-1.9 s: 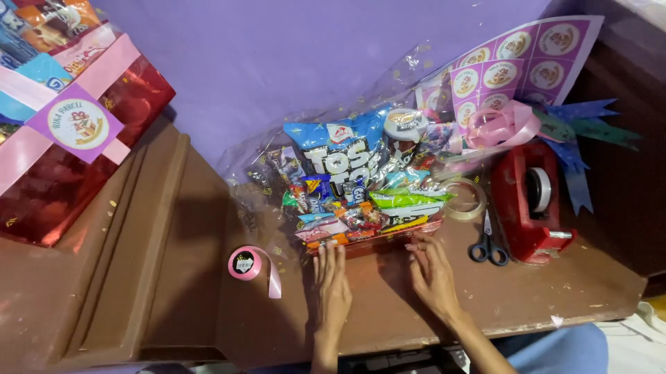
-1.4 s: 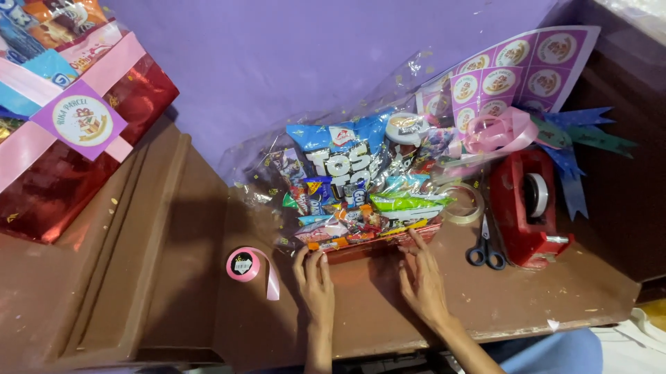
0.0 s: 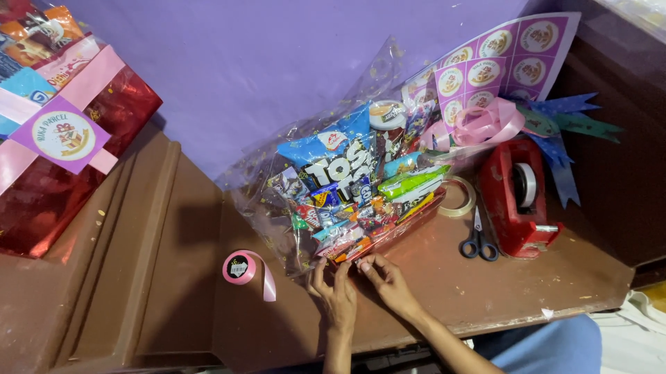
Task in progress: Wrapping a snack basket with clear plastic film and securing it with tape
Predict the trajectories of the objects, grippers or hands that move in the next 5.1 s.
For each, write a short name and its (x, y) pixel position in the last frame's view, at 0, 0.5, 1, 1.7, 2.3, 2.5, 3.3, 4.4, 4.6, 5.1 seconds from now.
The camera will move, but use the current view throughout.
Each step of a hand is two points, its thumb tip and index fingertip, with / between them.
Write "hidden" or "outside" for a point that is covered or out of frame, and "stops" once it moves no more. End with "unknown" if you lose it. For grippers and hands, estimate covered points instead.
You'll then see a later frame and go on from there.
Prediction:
left hand: (343, 269)/(347, 263) (345, 266)/(347, 263) (345, 267)/(347, 262) (343, 266)/(346, 262) (341, 268)/(346, 261) (340, 268)/(346, 262) (400, 254)/(413, 229) (385, 250)/(368, 228) (369, 245)/(334, 224) (369, 254)/(318, 234)
right hand: (363, 264)/(359, 267) (359, 262)/(357, 267) (358, 262)/(355, 265) (360, 262)/(375, 273) (386, 258)/(388, 240) (390, 254)/(392, 235) (418, 248)/(423, 215) (404, 227)/(413, 196) (405, 211)/(416, 180) (386, 242)/(388, 210)

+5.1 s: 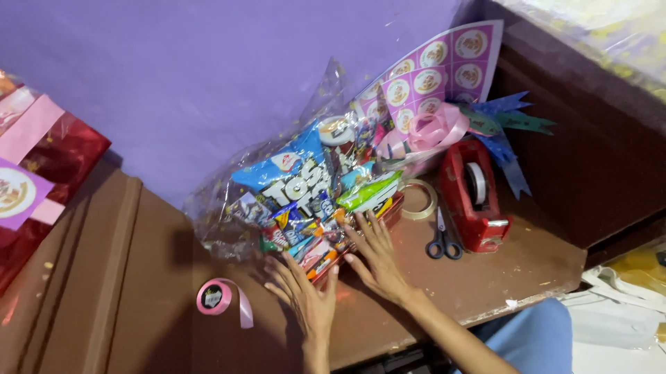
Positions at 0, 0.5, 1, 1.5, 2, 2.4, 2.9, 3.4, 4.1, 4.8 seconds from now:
strip of clear tape: hidden hidden (491, 213) (496, 221) (500, 231) (497, 232) (495, 235) (498, 240) (383, 272) (326, 293)
left hand: (335, 269)/(282, 255) (457, 262)/(452, 225) (463, 249)/(493, 206) (467, 244)/(497, 210) (487, 238)/(498, 215) (483, 239)/(501, 216) (483, 237)/(497, 217) (481, 241)/(485, 212) (353, 291)/(354, 270) (309, 293)/(263, 298)
right hand: (347, 256)/(345, 225) (497, 235)/(499, 218) (493, 223)/(492, 223) (499, 230)/(499, 232) (501, 233)/(501, 235) (493, 235)/(496, 236) (495, 233)/(501, 240) (496, 241)/(503, 245) (383, 272)/(383, 278) (328, 295)/(326, 295)

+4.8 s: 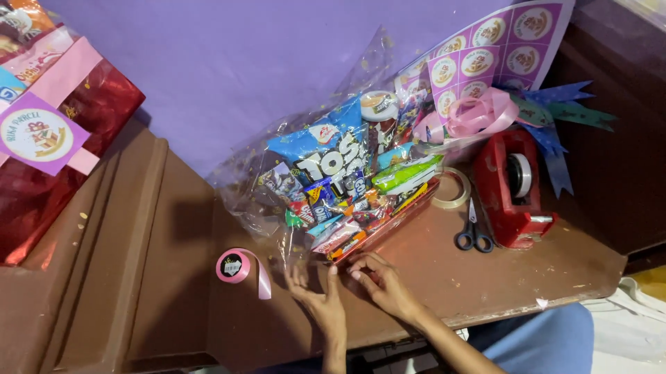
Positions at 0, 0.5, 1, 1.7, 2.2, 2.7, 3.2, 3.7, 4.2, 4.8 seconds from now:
left hand: (333, 269)/(287, 270) (326, 267)/(328, 266) (327, 267)/(328, 268) (325, 267)/(327, 268) (331, 269)/(320, 261) (344, 259)/(317, 252) (398, 260)/(406, 241) (389, 251)/(393, 224) (347, 255)/(344, 246) (349, 256)/(344, 254)
right hand: (354, 273)/(352, 273) (347, 275)/(344, 273) (341, 268)/(342, 268) (343, 266)/(350, 270) (365, 266)/(364, 258) (398, 247)/(396, 223) (412, 238)/(410, 212) (429, 220)/(420, 197) (422, 213)/(421, 196) (387, 234)/(394, 214)

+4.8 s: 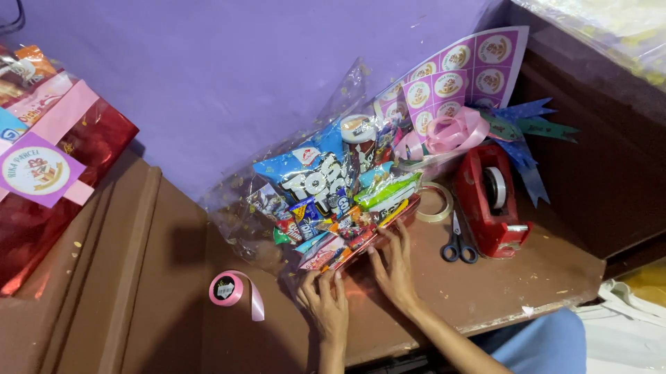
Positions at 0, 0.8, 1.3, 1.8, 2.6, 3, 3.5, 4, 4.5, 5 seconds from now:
red snack basket: (337, 205) (334, 212) (327, 223) (327, 222) (317, 211) (318, 214) (318, 213) (318, 212) (318, 210) (318, 203)
clear plastic film: (300, 179) (295, 186) (288, 196) (289, 196) (286, 188) (288, 191) (289, 190) (286, 190) (287, 188) (292, 178)
left hand: (336, 274)/(331, 272) (333, 280)/(333, 284) (321, 295)/(320, 295) (366, 302)/(336, 285) (319, 270)/(299, 263) (379, 264)/(377, 253) (387, 259)/(384, 249) (393, 257)/(385, 250) (385, 258)/(381, 253) (373, 262)/(363, 265)
right hand: (372, 250)/(377, 230) (383, 248)/(381, 236) (417, 220)/(419, 207) (408, 214)/(408, 215) (400, 246)/(411, 227) (407, 218)/(407, 218) (395, 218)/(391, 220) (401, 233)/(381, 224) (395, 232)/(380, 218) (383, 242)/(381, 229)

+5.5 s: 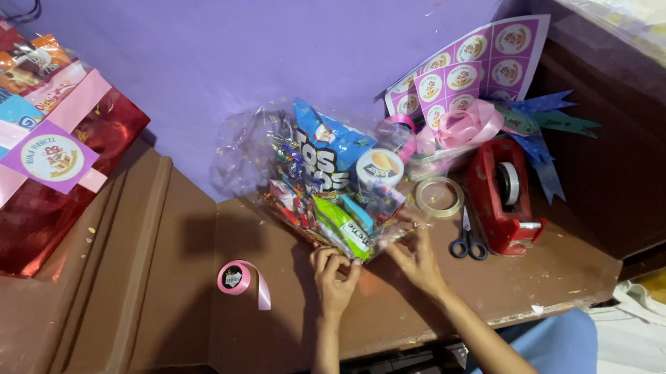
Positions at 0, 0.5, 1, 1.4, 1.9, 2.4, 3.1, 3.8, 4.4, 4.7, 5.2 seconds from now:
left hand: (354, 262)/(347, 268) (341, 273)/(325, 268) (360, 268)/(350, 256) (357, 263)/(351, 254) (365, 256)/(361, 241) (366, 251)/(363, 232) (364, 248)/(353, 224) (364, 247)/(349, 223) (362, 246)/(341, 225) (364, 245)/(339, 224) (393, 222)/(360, 190)
right hand: (383, 244)/(398, 214) (378, 261)/(374, 243) (381, 238)/(370, 234) (401, 208)/(395, 212) (395, 195)/(389, 192) (405, 180)/(406, 143) (424, 191)/(419, 176) (423, 220)/(433, 184) (391, 228)/(406, 192) (419, 213)/(417, 215) (402, 213)/(404, 212)

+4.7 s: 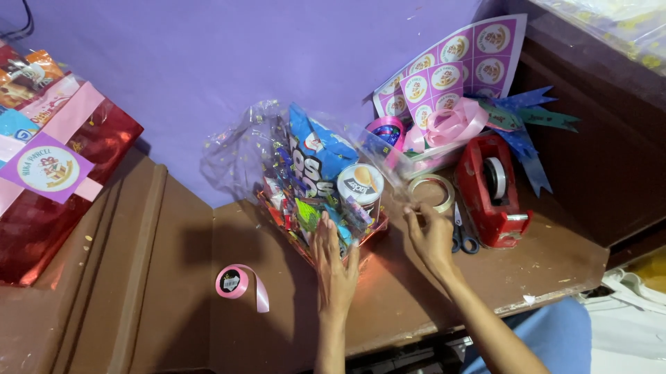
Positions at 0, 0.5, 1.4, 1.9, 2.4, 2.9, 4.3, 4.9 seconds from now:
left hand: (356, 243)/(330, 223) (381, 219)/(348, 189) (367, 140)/(369, 131) (343, 143)/(344, 135) (331, 159)/(317, 138) (298, 161)/(295, 159) (324, 241)/(257, 175) (360, 239)/(348, 238)
right hand: (409, 210)/(407, 211) (390, 210)/(392, 208) (392, 213)/(397, 207) (411, 195)/(400, 194) (405, 204)/(397, 193) (395, 207)/(393, 206) (353, 230)/(355, 226) (359, 235)/(350, 215)

